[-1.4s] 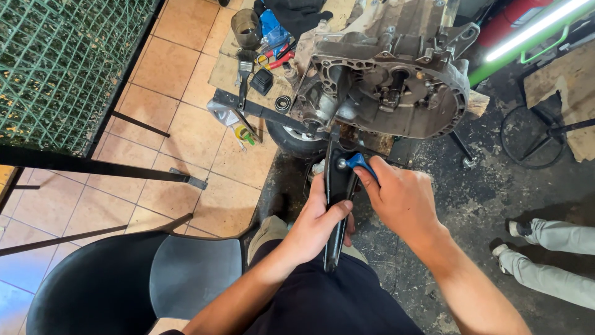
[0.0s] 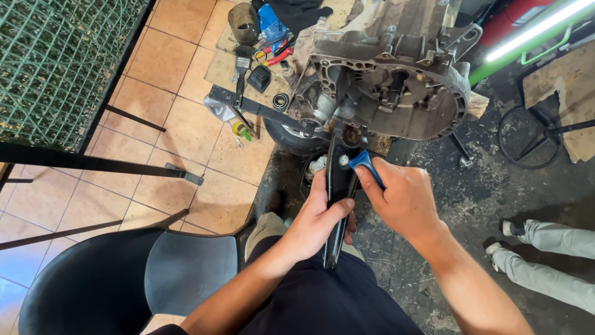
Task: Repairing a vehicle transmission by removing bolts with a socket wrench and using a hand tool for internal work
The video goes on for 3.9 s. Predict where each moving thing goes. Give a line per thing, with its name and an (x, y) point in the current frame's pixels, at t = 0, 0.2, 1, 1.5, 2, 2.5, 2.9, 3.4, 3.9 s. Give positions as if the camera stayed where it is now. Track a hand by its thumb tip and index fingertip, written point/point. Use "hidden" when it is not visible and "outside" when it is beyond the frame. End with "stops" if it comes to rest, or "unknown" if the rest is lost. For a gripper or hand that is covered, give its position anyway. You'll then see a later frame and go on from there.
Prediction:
black metal clutch release fork: (339, 193) (340, 192) (344, 189) (343, 189) (345, 188) (349, 187) (351, 186) (361, 189) (287, 190)
blue grease tube: (367, 166) (369, 164) (374, 161) (370, 162) (371, 159) (376, 161) (379, 159) (390, 161) (380, 154)
left hand: (350, 205)/(347, 178) (351, 203)/(348, 177) (354, 202)/(351, 177) (355, 202)/(352, 177) (358, 202)/(355, 176) (361, 197)/(358, 175) (364, 197)/(360, 172) (371, 205)/(366, 177) (305, 197)/(290, 181)
right hand: (359, 169)/(382, 188) (361, 165)/(383, 186) (367, 160)/(387, 184) (363, 164)/(384, 186) (364, 158)/(386, 182) (369, 158)/(391, 184) (373, 160)/(393, 181) (386, 163)/(404, 179) (381, 163)/(386, 155)

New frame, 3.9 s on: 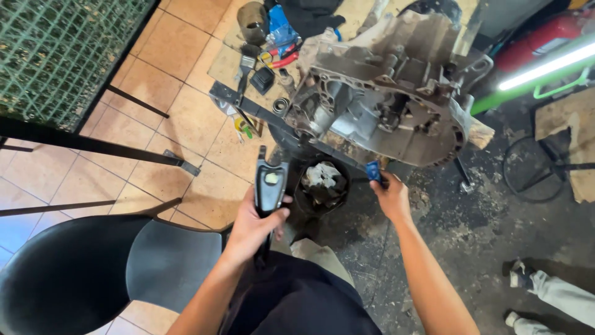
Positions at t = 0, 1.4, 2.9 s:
black metal clutch release fork: (269, 202) (279, 93) (273, 91)
blue grease tube: (375, 173) (383, 165) (384, 179)
left hand: (286, 211)/(275, 192) (283, 105)/(275, 86) (268, 156)/(266, 139)
right hand: (375, 182)/(381, 175) (290, 199)/(289, 193) (378, 197)/(380, 191)

